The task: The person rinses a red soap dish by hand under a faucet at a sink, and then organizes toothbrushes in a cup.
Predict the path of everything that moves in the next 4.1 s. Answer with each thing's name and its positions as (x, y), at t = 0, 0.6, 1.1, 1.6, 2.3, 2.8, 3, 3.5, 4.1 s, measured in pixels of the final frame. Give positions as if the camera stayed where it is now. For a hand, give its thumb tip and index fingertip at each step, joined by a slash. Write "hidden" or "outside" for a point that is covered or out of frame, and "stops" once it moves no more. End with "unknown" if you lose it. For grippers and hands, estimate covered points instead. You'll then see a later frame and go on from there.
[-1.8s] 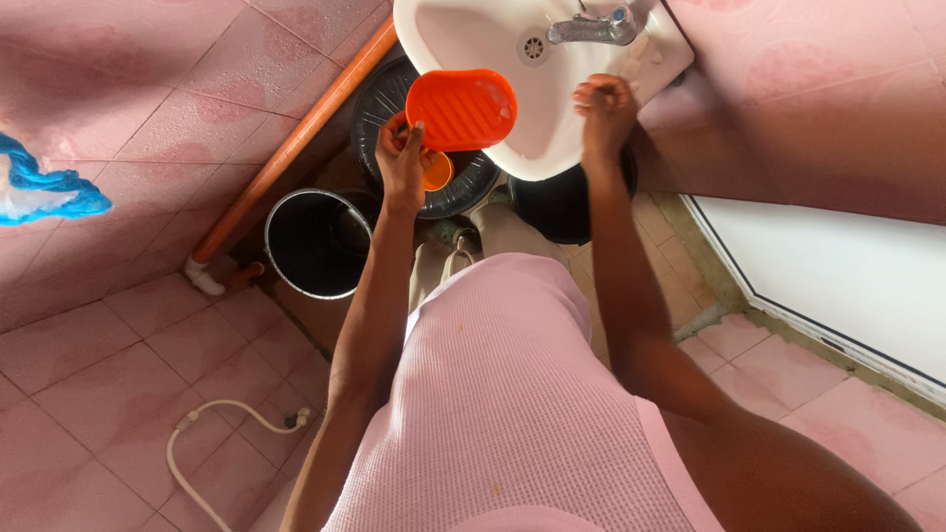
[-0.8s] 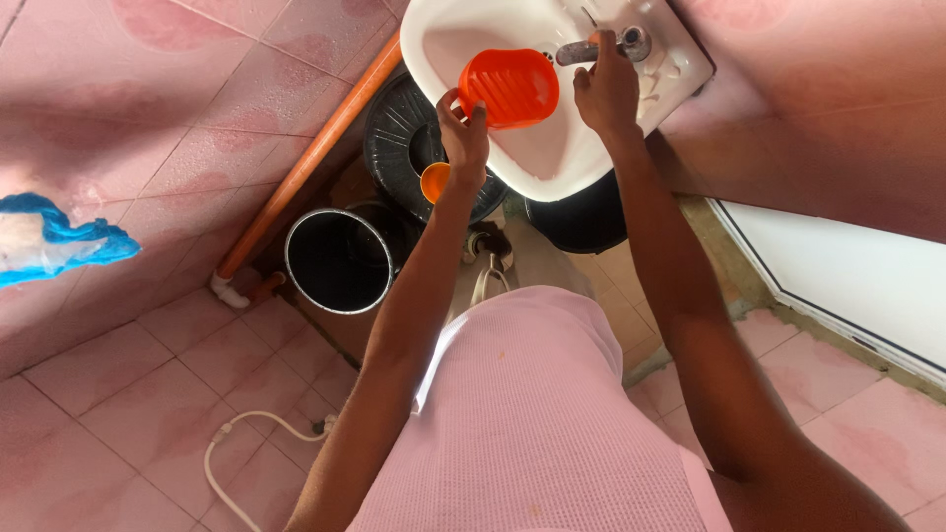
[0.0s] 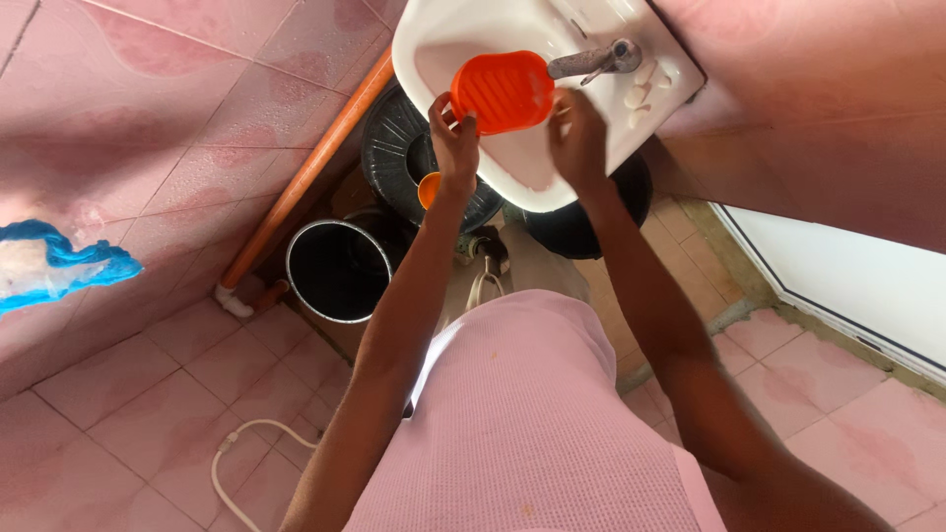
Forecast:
red soap dish: (503, 93) (485, 106) (498, 119) (500, 125) (486, 131) (496, 127) (497, 126) (483, 115) (493, 87)
left hand: (471, 113)/(450, 93) (453, 121)/(437, 101) (453, 127)/(449, 116) (456, 131)/(451, 119) (445, 132)/(446, 129) (451, 132)/(445, 123) (453, 131)/(447, 121) (461, 128)/(451, 118) (522, 116)/(481, 75)
right hand: (558, 113)/(559, 88) (513, 154)/(504, 146) (485, 166)/(476, 151) (501, 164)/(486, 157) (509, 155)/(504, 148) (663, 89)/(662, 70) (668, 84)/(668, 56) (576, 121)/(577, 114) (490, 135)/(490, 130)

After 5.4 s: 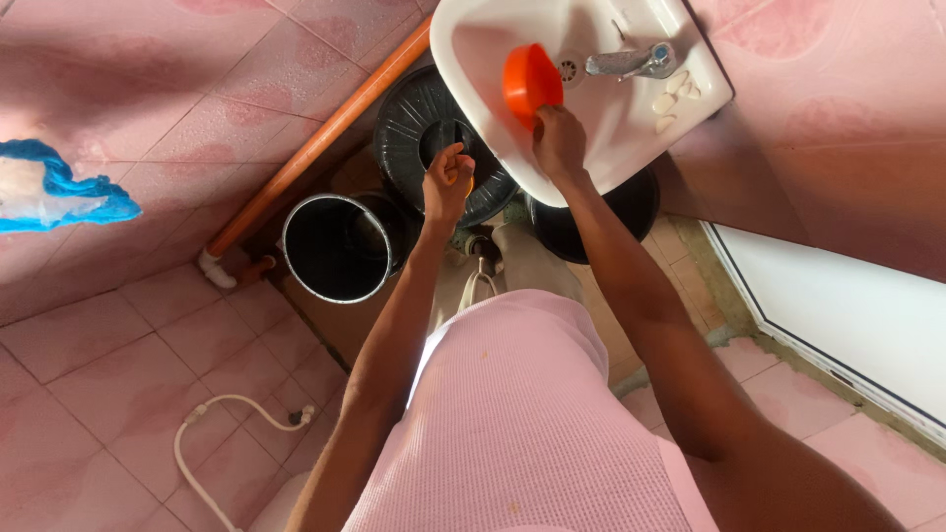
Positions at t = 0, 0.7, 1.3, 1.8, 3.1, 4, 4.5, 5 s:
red soap dish: (532, 84) (560, 60) stops
left hand: (471, 161)/(461, 146) (455, 169)/(449, 156) (447, 168)/(442, 159) (448, 163)/(445, 153) (400, 247)/(401, 235) (393, 230)/(395, 221) (401, 249)/(402, 240) (436, 152)/(454, 160)
right hand: (542, 122)/(542, 123) (578, 82)/(615, 61) (593, 54)/(611, 47) (529, 117)/(544, 97) (463, 194)/(460, 189) (508, 191)/(505, 184) (469, 199)/(468, 197) (508, 149)/(503, 144)

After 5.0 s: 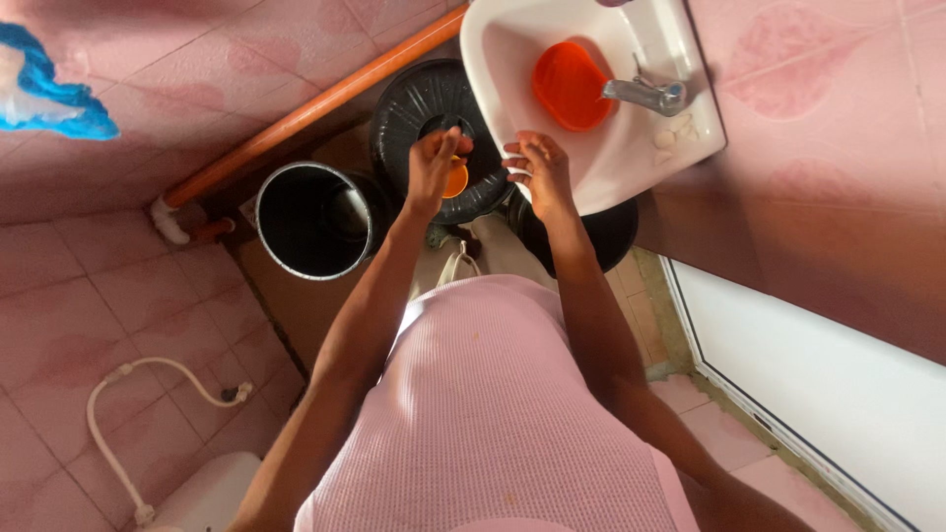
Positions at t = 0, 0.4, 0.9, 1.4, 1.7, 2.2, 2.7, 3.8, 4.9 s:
pink plastic mug: outside outside outside outside (566, 26) (484, 148) (456, 155) (452, 179) (456, 184)
bunch of toothbrushes and toothpaste: hidden hidden outside outside (557, 39) (461, 149) (432, 132) (432, 141) (441, 149)
left hand: (454, 129)/(467, 143) (521, 43)/(531, 55) outside outside (523, 44)/(523, 31) (444, 162)/(451, 137) (398, 169)/(394, 142) (455, 148)/(422, 127) (451, 164)/(436, 137)
right hand: (522, 144)/(517, 139) (587, 82)/(582, 78) (574, 95)/(569, 91) (582, 110)/(578, 103) (578, 113)/(577, 106) (474, 193)/(488, 116) (445, 190)/(460, 131) (439, 206)/(445, 145) (442, 215)/(442, 151)

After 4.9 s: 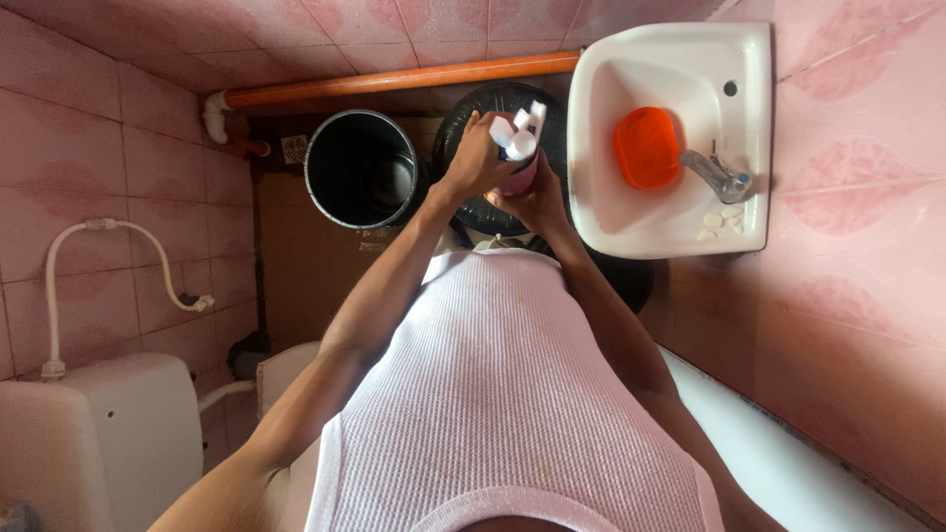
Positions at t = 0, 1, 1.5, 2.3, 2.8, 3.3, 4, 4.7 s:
pink plastic mug: (517, 174) (509, 168) (506, 171) (598, 160) (630, 153) (624, 149) stops
bunch of toothbrushes and toothpaste: (519, 137) (477, 100) (465, 96) (459, 123) (452, 126) (455, 128) (452, 137) (467, 154)
left hand: (518, 157)/(516, 129) (480, 75)/(491, 82) (461, 68)/(473, 71) (435, 85)/(443, 88) (432, 97)/(439, 98) (439, 105)/(447, 107) (447, 118)/(451, 123) (471, 144)/(474, 144)
right hand: (490, 197)/(518, 141) (492, 199)/(517, 143) (491, 202)/(515, 145) (560, 184)/(605, 156) (600, 173)/(644, 159) (596, 173)/(645, 160) (593, 171)/(654, 161) (563, 179)/(599, 158)

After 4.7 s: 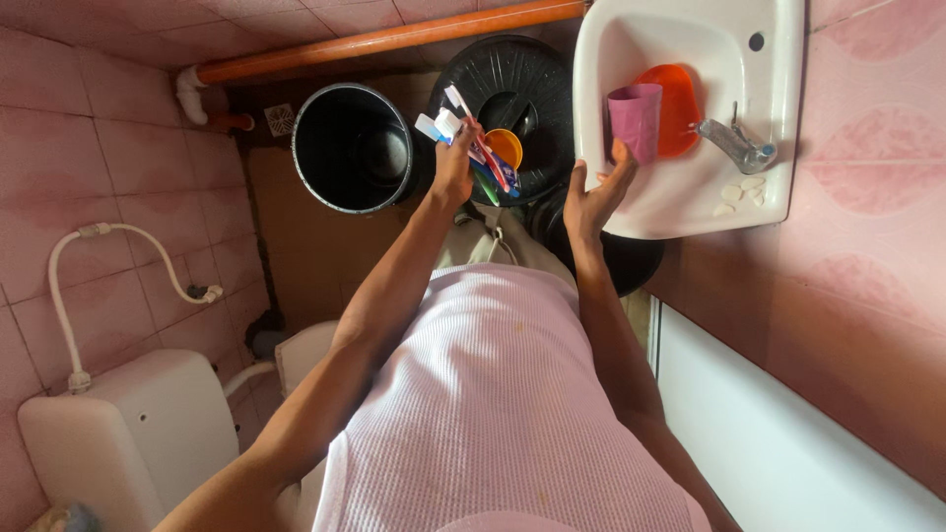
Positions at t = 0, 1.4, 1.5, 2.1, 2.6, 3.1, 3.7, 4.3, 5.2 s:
bunch of toothbrushes and toothpaste: (471, 145) (512, 110) (511, 114) (519, 116) (514, 114) (510, 123) (509, 131) stops
small white toothbrush cap: hidden hidden hidden (490, 32) (490, 32) (490, 32) (492, 44) (494, 55) (501, 75)
left hand: (474, 126)/(478, 125) (520, 144)/(519, 133) (520, 144)/(516, 138) (519, 152)/(511, 133) (516, 159)/(505, 130) (503, 161)/(494, 141) (466, 129)/(462, 108) (483, 135)/(482, 116) (492, 131)/(487, 116)
right hand: (580, 164)/(619, 138) (550, 169)/(561, 155) (542, 170)/(551, 155) (531, 177)/(538, 163) (520, 176)/(527, 166) (517, 173)/(522, 163) (520, 170)/(525, 165) (513, 173)/(519, 163) (510, 175)/(516, 159)

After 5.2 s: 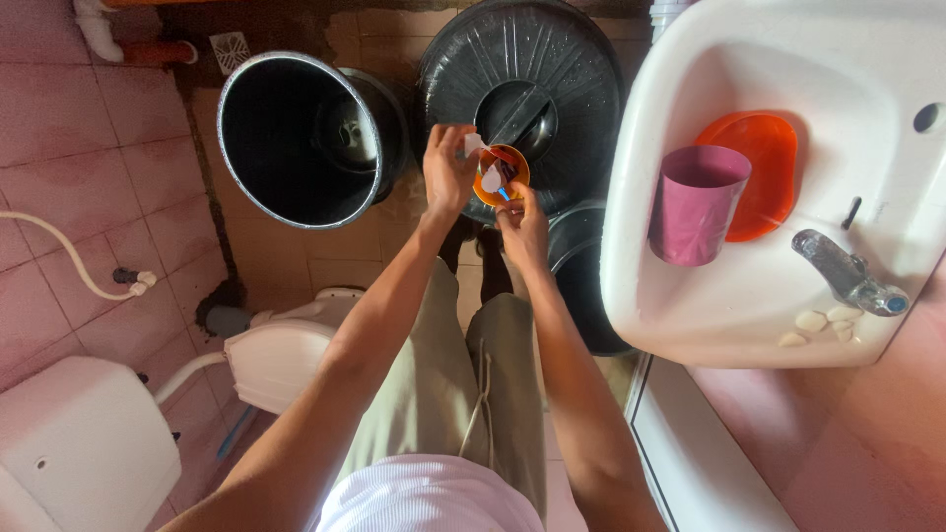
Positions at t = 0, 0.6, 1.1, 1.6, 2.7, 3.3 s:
small white toothbrush cap: (473, 143) (456, 160) hidden hidden (470, 171) (470, 171)
left hand: (478, 150)/(472, 127) (457, 152)/(440, 156) (462, 153)/(446, 161) (470, 150)/(453, 152) (460, 184)/(439, 154) (401, 213)/(404, 207)

